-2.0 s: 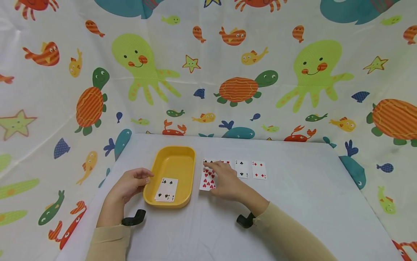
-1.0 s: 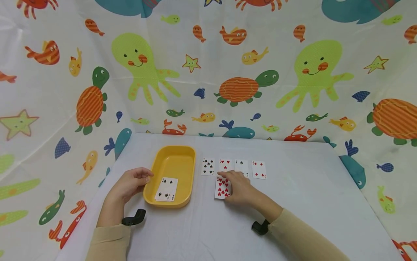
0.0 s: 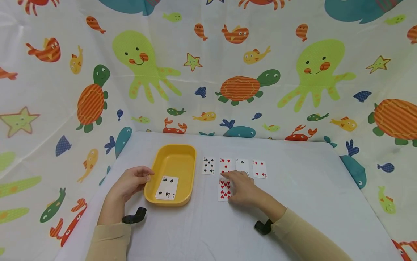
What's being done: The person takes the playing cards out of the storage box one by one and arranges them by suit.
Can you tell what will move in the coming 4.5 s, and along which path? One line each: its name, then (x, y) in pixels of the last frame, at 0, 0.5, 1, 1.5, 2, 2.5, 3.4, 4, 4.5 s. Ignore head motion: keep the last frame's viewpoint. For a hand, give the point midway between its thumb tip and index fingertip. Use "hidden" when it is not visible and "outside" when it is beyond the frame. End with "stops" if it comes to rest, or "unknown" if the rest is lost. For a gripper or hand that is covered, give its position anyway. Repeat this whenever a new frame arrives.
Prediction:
right hand: (221, 188) (213, 183) (199, 181) (180, 180) (163, 182) (154, 184) (156, 190) (159, 188) (159, 187)

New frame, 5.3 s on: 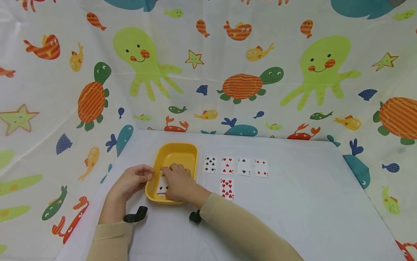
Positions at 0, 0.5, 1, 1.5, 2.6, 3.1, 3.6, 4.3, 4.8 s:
four of spades card: (167, 183) (164, 181) (164, 181) (167, 180) (179, 178) (188, 178) (199, 181) (208, 184) (208, 187)
right hand: (159, 182) (156, 181) (154, 181) (161, 179) (175, 178) (185, 178) (196, 181) (206, 184) (206, 187)

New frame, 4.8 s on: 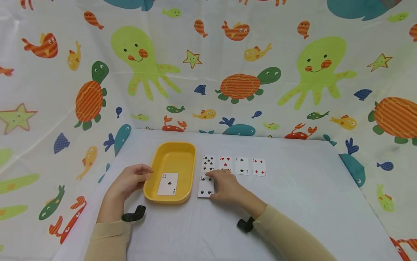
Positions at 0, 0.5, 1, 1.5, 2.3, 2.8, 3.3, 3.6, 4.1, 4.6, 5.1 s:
right hand: (204, 187) (204, 187) (203, 184) (197, 175) (175, 176) (163, 178) (157, 180) (157, 183) stops

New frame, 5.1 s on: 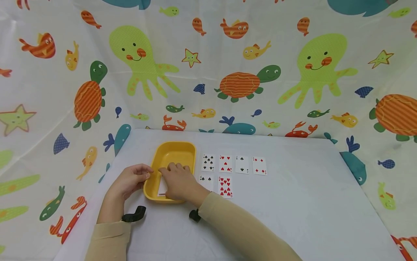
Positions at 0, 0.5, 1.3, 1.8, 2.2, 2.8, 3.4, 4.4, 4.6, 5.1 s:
ace of clubs card: (167, 183) (166, 181) (164, 179) (172, 179) (181, 180) (201, 180) (219, 183) (239, 185) (242, 186) (246, 187)
right hand: (158, 183) (154, 182) (153, 180) (162, 179) (171, 180) (191, 180) (210, 183) (232, 185) (235, 185) (241, 186)

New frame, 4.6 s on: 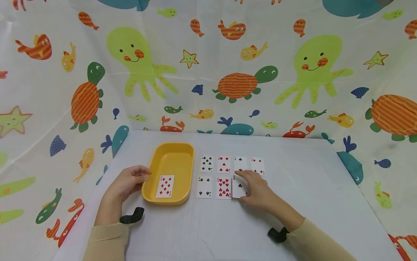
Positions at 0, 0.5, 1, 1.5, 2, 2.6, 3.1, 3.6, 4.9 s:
right hand: (234, 186) (240, 187) (238, 188) (238, 184) (227, 179) (196, 176) (176, 178) (163, 179) (154, 187)

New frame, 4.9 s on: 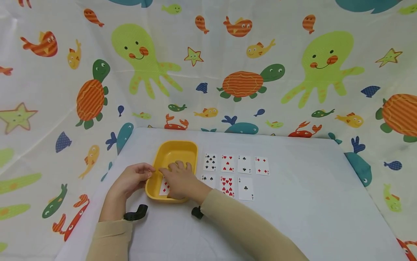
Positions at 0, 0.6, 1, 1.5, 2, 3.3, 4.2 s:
nine of diamonds card: (168, 185) (168, 186) (169, 186) (169, 185) (168, 183) (173, 178) (191, 180)
right hand: (158, 185) (159, 186) (159, 186) (159, 185) (158, 182) (165, 178) (183, 179)

